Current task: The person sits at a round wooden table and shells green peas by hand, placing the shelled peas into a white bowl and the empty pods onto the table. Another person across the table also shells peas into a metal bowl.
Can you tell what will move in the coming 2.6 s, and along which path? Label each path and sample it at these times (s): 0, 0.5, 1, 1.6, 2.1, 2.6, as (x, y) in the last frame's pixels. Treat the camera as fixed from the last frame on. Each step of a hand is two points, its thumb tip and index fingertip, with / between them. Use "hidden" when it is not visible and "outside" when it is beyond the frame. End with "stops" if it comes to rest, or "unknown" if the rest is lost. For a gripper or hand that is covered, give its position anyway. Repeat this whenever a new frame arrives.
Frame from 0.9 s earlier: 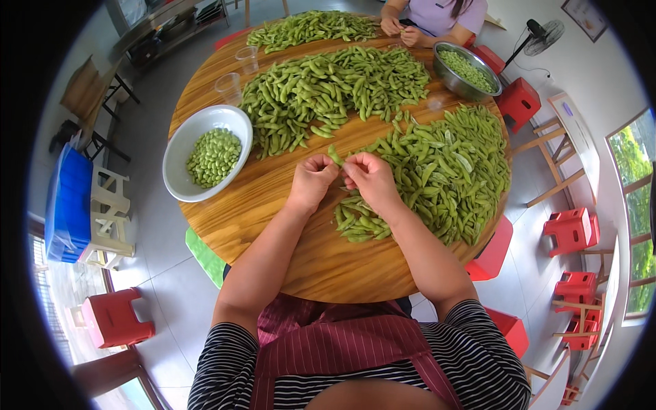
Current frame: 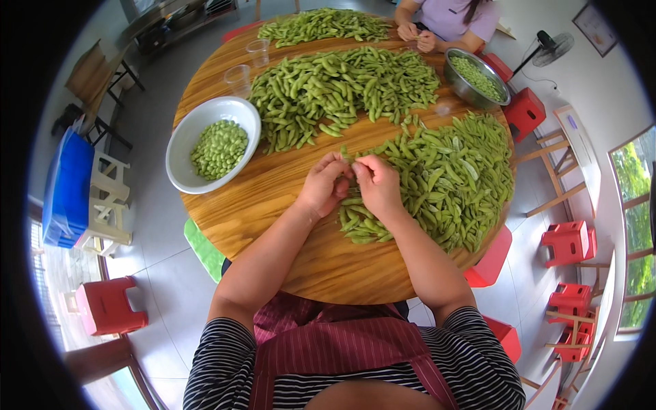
green pea pod: (346, 158) (360, 162) (349, 157) (383, 137) hidden hidden
left hand: (346, 159)/(344, 161) (357, 162)/(359, 163) (346, 162)/(354, 164) (364, 157)/(364, 161) (210, 105)/(210, 95) (169, 104)/(171, 95)
right hand: (356, 164)/(356, 166) (370, 158)/(364, 164) (356, 168)/(359, 165) (385, 146)/(385, 141) (484, 166)/(481, 151) (513, 271)/(513, 272)

